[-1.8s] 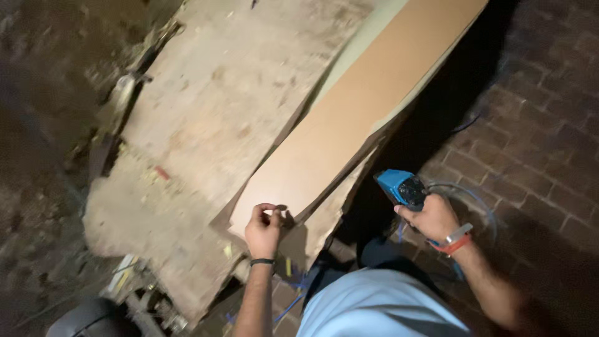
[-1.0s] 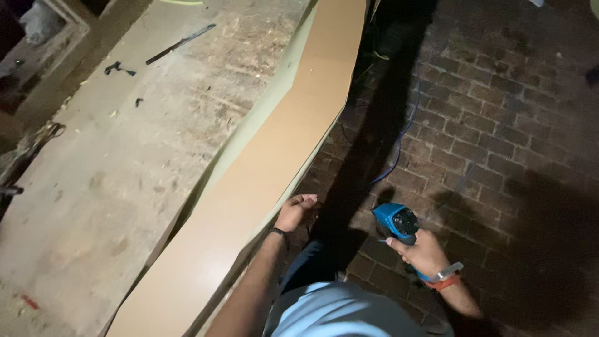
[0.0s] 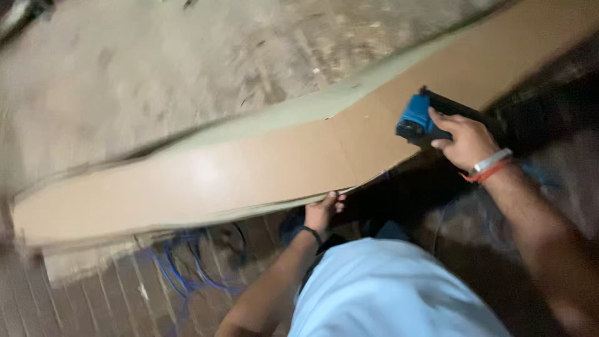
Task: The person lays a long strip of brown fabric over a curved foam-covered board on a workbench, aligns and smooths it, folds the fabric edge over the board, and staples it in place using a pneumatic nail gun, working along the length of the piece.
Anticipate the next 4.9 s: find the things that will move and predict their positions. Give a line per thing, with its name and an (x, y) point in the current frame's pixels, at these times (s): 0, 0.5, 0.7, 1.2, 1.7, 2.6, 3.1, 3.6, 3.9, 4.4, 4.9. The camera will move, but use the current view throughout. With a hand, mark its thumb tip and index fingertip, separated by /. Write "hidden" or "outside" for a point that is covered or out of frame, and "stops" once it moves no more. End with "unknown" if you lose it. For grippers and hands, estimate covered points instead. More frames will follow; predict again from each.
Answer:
blue pneumatic staple gun: (435, 124) (446, 79) (453, 78) (453, 78) (453, 78) (453, 78) (453, 78) (453, 78) (440, 75) (402, 172) (392, 175)
long curved board covered in foam and brown fabric: (344, 152) (333, 151) (336, 150) (337, 153) (339, 148) (337, 145) (340, 140) stops
left hand: (334, 195)/(338, 196) (340, 184)/(343, 183) (351, 184)/(355, 179) (353, 184)/(363, 184) (357, 184)/(367, 191) (348, 168)/(356, 173) (350, 179)/(333, 165) (355, 167)/(344, 165) (354, 169)/(343, 160) (357, 169)/(343, 162) (347, 172)/(336, 161)
right hand: (433, 149)/(431, 115) (440, 111)/(435, 84) (385, 182)/(360, 146) (309, 131)/(328, 124) (303, 115)/(325, 114) (332, 127)/(333, 123) (355, 170)/(355, 166) (396, 112)/(393, 110) (431, 106)/(438, 58) (404, 193)/(412, 190) (388, 196)/(390, 195)

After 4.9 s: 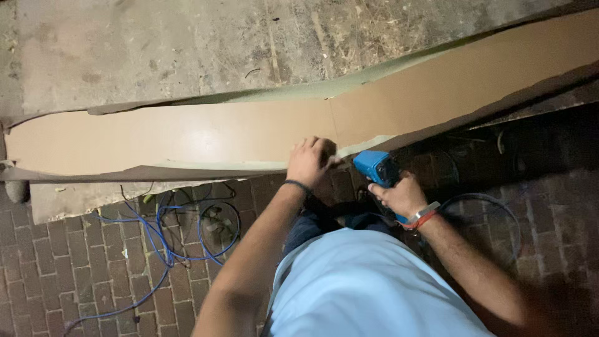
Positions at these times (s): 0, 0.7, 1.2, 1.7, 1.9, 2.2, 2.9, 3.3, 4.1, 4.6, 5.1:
blue pneumatic staple gun: (380, 170) (377, 170) (360, 190) (331, 184) (334, 183) (329, 184) (281, 194) (260, 198) (401, 115) outside outside
long curved board covered in foam and brown fabric: (334, 124) (332, 127) (334, 126) (334, 126) (333, 127) (334, 125) (335, 134) (337, 133) (335, 130) (341, 138) (343, 133)
left hand: (337, 159)/(328, 147) (315, 165)/(318, 154) (318, 151)/(310, 142) (317, 151)/(310, 144) (281, 149)/(286, 136) (251, 174)/(256, 166) (268, 172)/(259, 163) (269, 170)/(260, 160) (284, 131)/(276, 118) (317, 102)/(314, 100) (326, 115)/(318, 105)
right hand: (372, 189)/(375, 188) (369, 188)/(365, 181) (351, 206)/(359, 203) (332, 198)/(341, 193) (331, 195)/(339, 195) (329, 195)/(329, 189) (307, 206)/(313, 197) (296, 208)/(304, 208) (399, 150)/(401, 113) (384, 101)/(380, 71) (337, 121)/(336, 113)

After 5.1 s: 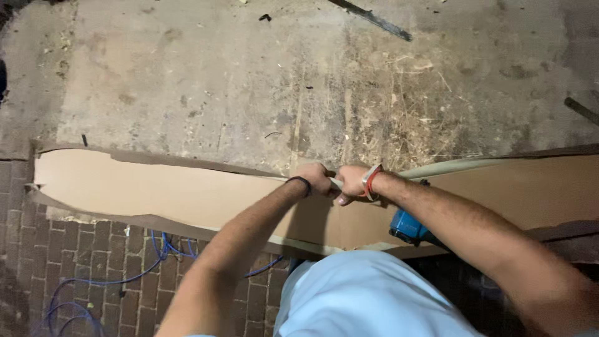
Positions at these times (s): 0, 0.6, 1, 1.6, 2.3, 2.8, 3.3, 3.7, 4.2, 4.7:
blue pneumatic staple gun: (416, 227) (416, 227) (416, 227) (399, 233) (335, 233) (332, 227) (374, 216) (437, 225) outside outside
long curved board covered in foam and brown fabric: (344, 217) (353, 218) (350, 222) (352, 221) (348, 220) (348, 219) (346, 217) (345, 220) (346, 219) (269, 222)
left hand: (333, 195)/(329, 178) (337, 194)/(341, 188) (342, 206)/(344, 195) (340, 212)/(342, 199) (336, 209)/(340, 198) (329, 204)/(332, 198) (326, 204)/(332, 199) (362, 202)/(360, 180) (458, 179)/(424, 173) (361, 175)/(346, 179)
right hand: (341, 204)/(344, 193) (343, 199)/(352, 188) (349, 202)/(352, 197) (413, 224)/(426, 200) (380, 213)/(385, 197) (368, 211)/(375, 195) (395, 217)/(406, 209) (410, 227)/(421, 217) (562, 254)/(585, 269) (592, 262)/outside

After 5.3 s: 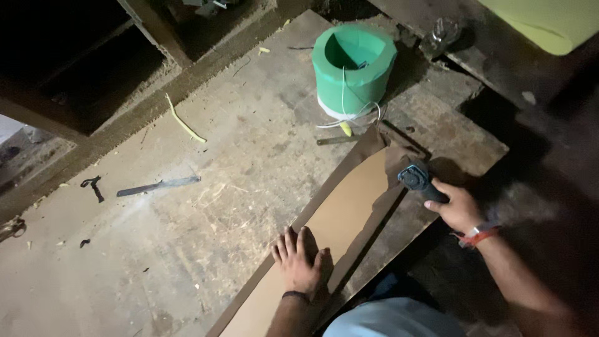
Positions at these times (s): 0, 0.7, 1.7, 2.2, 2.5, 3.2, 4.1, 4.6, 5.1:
blue pneumatic staple gun: (421, 183) (441, 132) (445, 136) stops
long curved board covered in foam and brown fabric: (295, 271) outside stops
large brass-handled scissors: (11, 228) (11, 228) (11, 228) (11, 228) (11, 228) (24, 225) (244, 254) (439, 149) (413, 134)
left hand: (316, 250)/(295, 228) (350, 213)/(319, 209) (336, 259)/(331, 258) (150, 327)/(149, 324) (55, 325)/(49, 326) (37, 296)/(20, 303) (189, 266)/(183, 262) (353, 192)/(342, 181) (405, 152)/(402, 143)
right hand: (426, 203)/(433, 179) (435, 153)/(427, 131) (387, 187)/(380, 177) (230, 236)/(225, 231) (115, 254)/(105, 245) outside (228, 277)/(244, 272) (460, 173)/(474, 149) (455, 134)/(446, 112)

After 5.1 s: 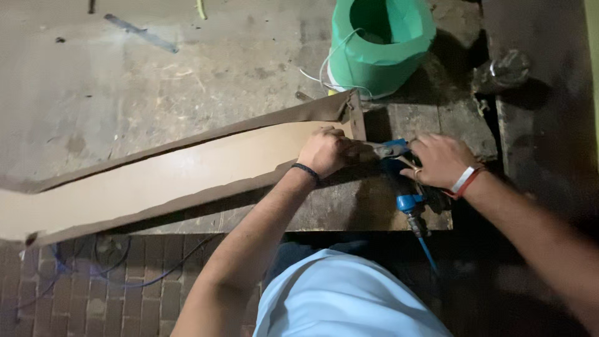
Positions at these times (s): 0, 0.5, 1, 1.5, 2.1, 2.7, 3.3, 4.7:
blue pneumatic staple gun: (404, 178) (404, 178) (404, 178) (404, 178) (404, 178) (397, 162) (228, 206) (334, 199)
long curved board covered in foam and brown fabric: (37, 213) (37, 213) (37, 213) (37, 213) (37, 213) (31, 217) (37, 217) (169, 205)
large brass-handled scissors: (386, 150) (372, 177) (347, 189) (290, 141) (238, 94) stops
small brown fabric scrap: hidden hidden (339, 146) (145, 136) (138, 132) stops
left hand: (346, 157)/(350, 146) (356, 169)/(354, 162) (325, 158)/(328, 143) (136, 127)/(138, 124) (211, 184)/(208, 170) (203, 208)/(197, 202) (195, 207)/(194, 194) (189, 138)/(192, 136)
right hand: (402, 174)/(416, 149) (391, 198)/(400, 179) (355, 206)/(366, 196) (273, 165)/(296, 171) (277, 161)/(280, 158) (381, 174)/(411, 151) (242, 223)/(252, 213) (329, 204)/(360, 199)

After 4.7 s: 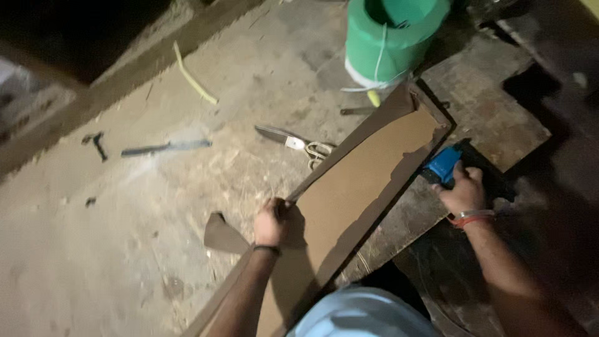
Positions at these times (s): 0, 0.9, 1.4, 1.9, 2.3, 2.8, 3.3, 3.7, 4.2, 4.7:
blue pneumatic staple gun: (457, 172) (455, 155) (455, 155) (455, 155) (455, 155) (455, 155) (455, 155) (459, 154) (463, 153) (467, 152)
long curved board covered in foam and brown fabric: (285, 286) (330, 240) (356, 227) (369, 212) (374, 206) (383, 183) (363, 190) (364, 194) (357, 205) (354, 211)
left hand: (285, 207)/(284, 204) (331, 233)/(347, 202) (359, 232)/(367, 211) (366, 225)/(389, 202) (396, 215)/(375, 163) (437, 100)/(432, 81) (402, 116)/(401, 103) (416, 109)/(404, 81) (394, 120)/(385, 89) (387, 131)/(389, 103)
right hand: (437, 185)/(460, 162) (395, 172)/(403, 159) (411, 177)/(405, 170) (444, 110)/(427, 118) (457, 87)/(445, 87) (451, 89)/(446, 82) (445, 80)/(432, 91) (436, 74)/(429, 87) (420, 73)/(427, 80) (433, 179)/(449, 159)

